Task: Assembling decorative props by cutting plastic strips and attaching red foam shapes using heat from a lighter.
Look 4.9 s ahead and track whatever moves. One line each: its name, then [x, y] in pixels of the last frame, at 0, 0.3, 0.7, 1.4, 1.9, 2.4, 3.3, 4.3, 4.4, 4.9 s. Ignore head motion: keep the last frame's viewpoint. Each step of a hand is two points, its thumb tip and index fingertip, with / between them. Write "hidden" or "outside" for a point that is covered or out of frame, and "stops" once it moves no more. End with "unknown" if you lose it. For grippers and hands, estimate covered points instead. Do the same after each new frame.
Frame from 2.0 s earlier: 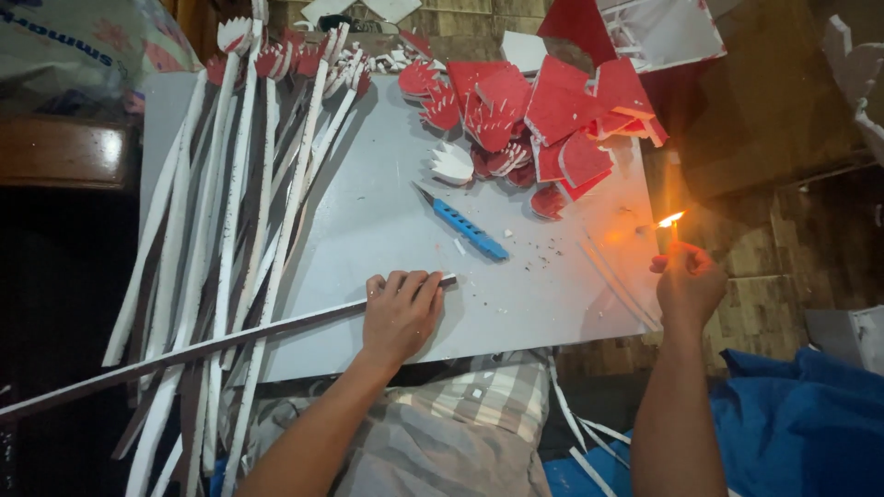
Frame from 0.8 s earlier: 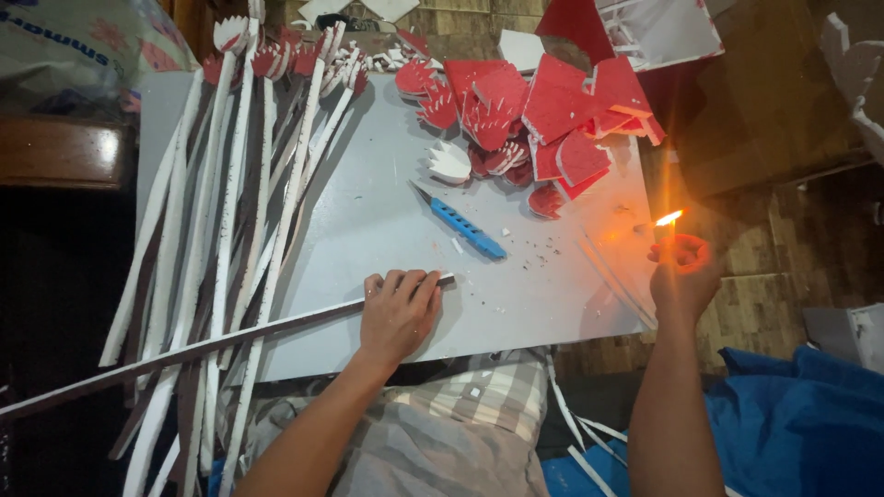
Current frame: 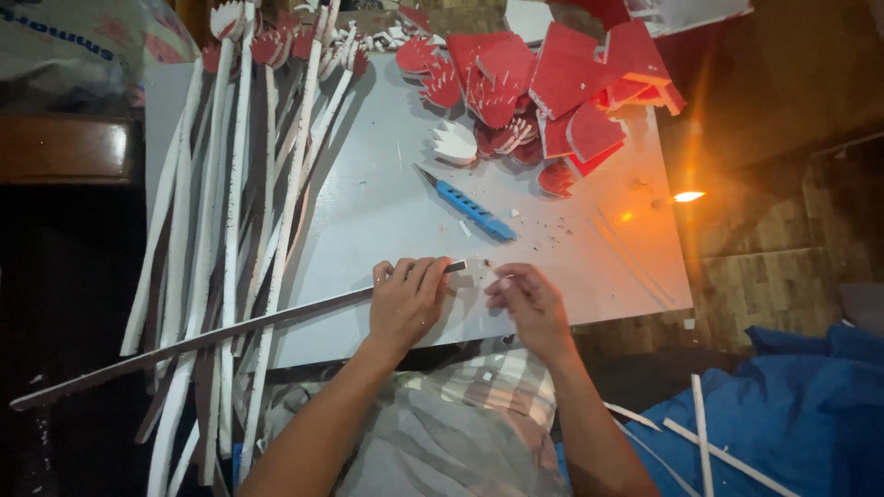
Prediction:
small glue stick: [490, 271] [477, 276] [481, 273] [491, 277] [550, 271] stops
red foam flower cutout: [557, 179] [557, 179] [557, 179] [557, 179] [557, 179] [537, 202] [489, 267] stops
right hand: [508, 282]/[500, 271] [496, 285]/[487, 277] [493, 283]/[486, 274] [509, 283]/[503, 271] [572, 210]/[583, 208] [536, 213]/[562, 208] [497, 268]/[502, 259] stops

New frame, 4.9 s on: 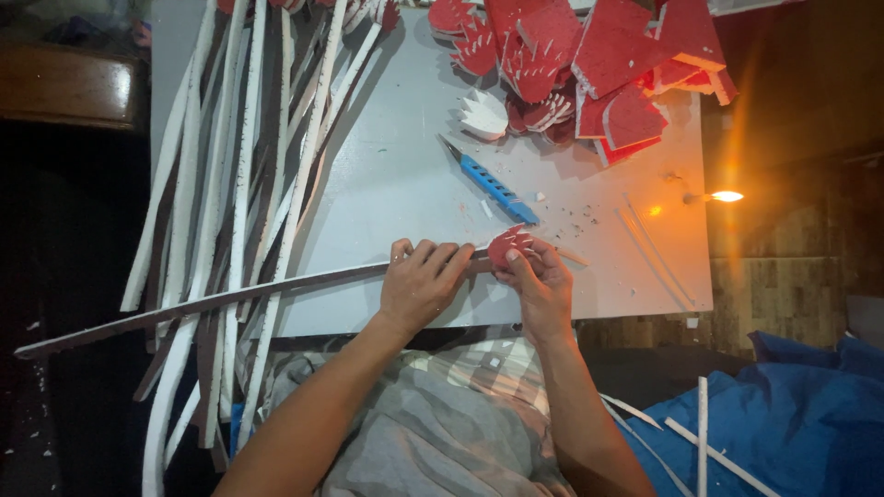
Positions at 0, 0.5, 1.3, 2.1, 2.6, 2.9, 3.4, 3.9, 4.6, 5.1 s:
red foam flower cutout: [508, 248] [509, 248] [506, 161] hidden hidden hidden hidden hidden hidden hidden
short brown and white strip: [160, 166] [160, 166] [160, 166] [160, 166] [148, 165] [147, 172] [136, 182] [89, 192] [105, 184] [38, 167]
stem with white foam flower: [211, 221] [211, 221] [211, 221] [211, 221] [211, 221] [193, 189] [223, 185] stops
left hand: [473, 260]/[464, 254] [473, 260]/[464, 255] [446, 186]/[458, 171] [284, 20]/[280, 11] [194, 190]/[160, 180] [185, 188]/[166, 180] [186, 192]/[175, 186] [167, 201]/[162, 194] [185, 218]/[173, 202] [159, 208]/[151, 193]
right hand: [513, 253]/[519, 239] [512, 253]/[518, 238] [564, 235]/[536, 219] [523, 254]/[515, 242] [523, 248]/[514, 238] [526, 247]/[517, 238] [524, 246]/[515, 236] [526, 245]/[517, 235] stops

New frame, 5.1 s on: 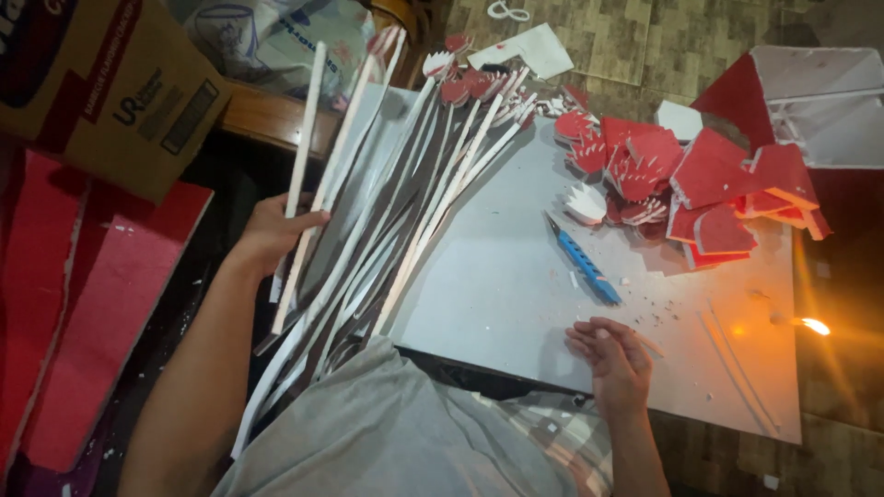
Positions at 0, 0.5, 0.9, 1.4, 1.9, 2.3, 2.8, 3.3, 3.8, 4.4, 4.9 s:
short brown and white strip: [300, 173] [391, 190] [381, 209] [340, 203] [337, 204] [467, 197] [535, 280] [548, 275] [546, 286] [543, 280] [517, 317]
stem with white foam flower: [367, 221] [359, 218] [352, 215] [345, 212] stops
stem with red foam flower: [331, 186] [443, 209] [439, 249] [423, 215] hidden hidden hidden hidden hidden hidden hidden
left hand: [324, 222]/[320, 211] [408, 250]/[405, 220] [402, 254]/[398, 233] [351, 219]/[330, 210] [329, 205]/[326, 217] [459, 237]/[463, 228] [523, 278]/[527, 268] [514, 282]/[523, 276] [511, 269]/[515, 262] [508, 279]/[523, 262] [530, 316]/[527, 299]
right hand: [605, 336]/[596, 324] [476, 268]/[479, 232] [448, 252]/[446, 241] [438, 225]/[419, 216] [507, 311]/[505, 296] [565, 303]/[561, 289] [549, 367]/[561, 357] [553, 359]/[573, 345] [553, 364]/[569, 339] [573, 381]/[584, 357] [661, 292]/[683, 258]

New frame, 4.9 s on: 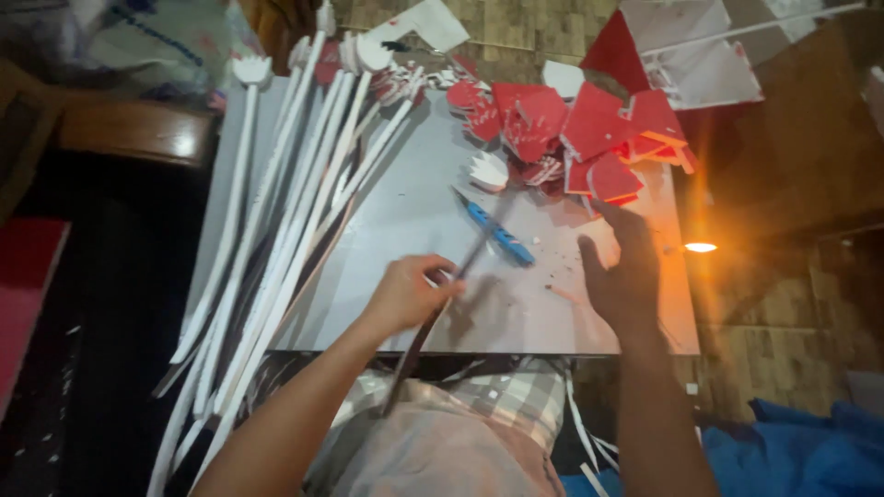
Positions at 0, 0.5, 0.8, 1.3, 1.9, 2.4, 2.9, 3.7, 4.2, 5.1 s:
blue utility knife: [497, 231] [499, 229] [511, 253] [482, 270] [466, 245] [463, 212] [449, 198] [446, 196] [446, 188] [445, 186]
short brown and white strip: [445, 297] [445, 282] [452, 284] [453, 278] [451, 278] [454, 274] [455, 281] [457, 293] [461, 297] [465, 290]
left hand: [459, 291]/[454, 275] [449, 266]/[434, 263] [452, 260]/[432, 242] [442, 236]/[433, 226] [437, 197]/[434, 195] [436, 194]/[439, 178] [433, 191]/[434, 174] [434, 193]/[435, 169] [439, 194]/[440, 194] [439, 180]/[444, 185]
right hand: [573, 246]/[587, 211] [507, 253]/[514, 231] [518, 275]/[512, 265] [485, 299]/[489, 271] [473, 272]/[478, 244] [466, 237]/[475, 208] [455, 230]/[462, 197] stops

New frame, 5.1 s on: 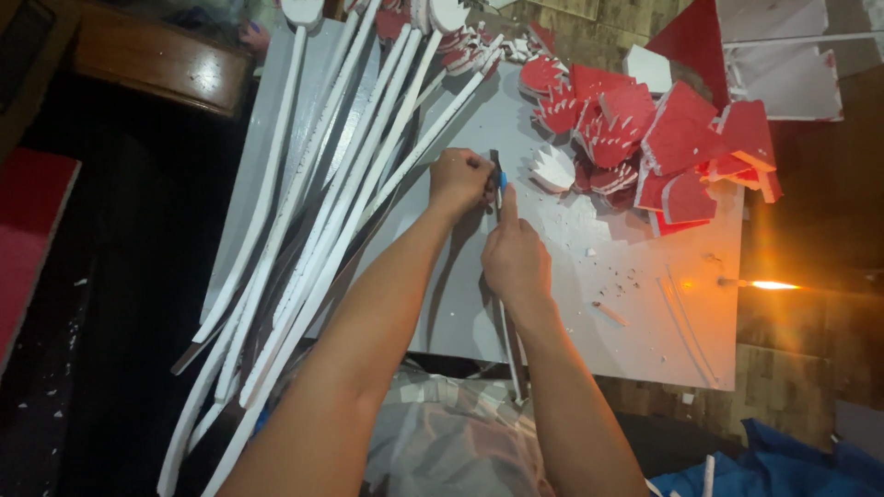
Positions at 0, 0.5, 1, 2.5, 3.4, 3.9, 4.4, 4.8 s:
blue utility knife: [501, 181] [501, 178] [502, 182] [505, 219] [510, 221] [510, 225] [510, 237] [511, 248]
short brown and white strip: [500, 293] [502, 287] [502, 290] [502, 263] [508, 255] stops
left hand: [489, 168]/[492, 174] [487, 168]/[492, 174] [487, 169]/[488, 172] [492, 159]/[483, 178] [499, 172]/[482, 182] [503, 174]/[483, 187] [503, 179]/[482, 188] [504, 186]/[482, 192]
right hand: [503, 231]/[510, 191] [505, 223]/[509, 186] [507, 228]/[509, 191] [514, 259]/[515, 222] [520, 263]/[518, 225] [519, 271]/[519, 233] [518, 282]/[517, 243] [518, 291]/[518, 253]

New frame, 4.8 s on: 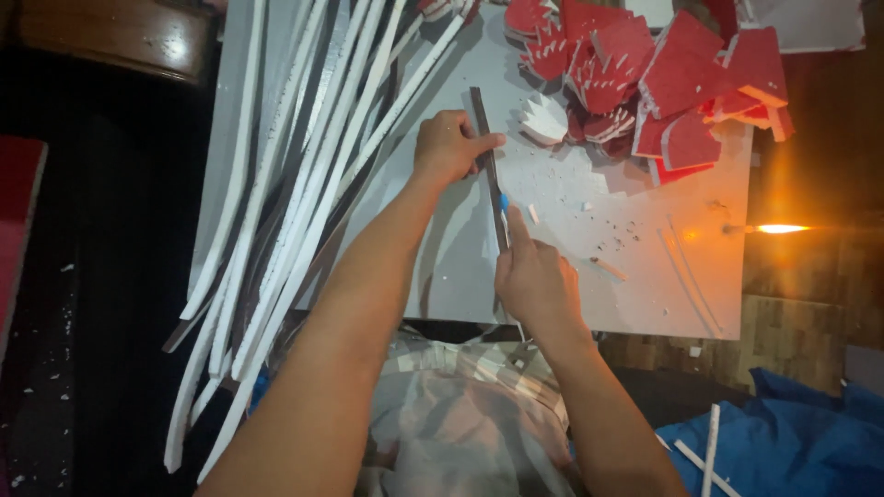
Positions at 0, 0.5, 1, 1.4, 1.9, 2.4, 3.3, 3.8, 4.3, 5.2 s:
blue utility knife: [504, 206] [502, 202] [506, 205] [507, 205] [507, 208] [503, 213] [508, 250] [514, 284] [509, 254] [537, 339]
short brown and white strip: [497, 214] [495, 208] [495, 197] [494, 197] [494, 197] [494, 193] [493, 191] [494, 194] [491, 172] [489, 159]
left hand: [495, 141]/[471, 149] [494, 152]/[474, 160] [498, 158]/[474, 165] [495, 155]/[473, 163] [493, 155]/[475, 164] [489, 151]/[474, 163] [497, 155]/[474, 164] [498, 153]/[474, 165] [500, 173]/[473, 164] [495, 173]/[471, 165]
right hand: [512, 251]/[511, 211] [506, 248]/[510, 210] [515, 253]/[515, 216] [516, 246]/[516, 206] [517, 248]/[517, 210] [509, 258]/[511, 219] [516, 303]/[519, 255] [524, 339]/[528, 290] [517, 307]/[520, 260] [558, 397]/[549, 343]

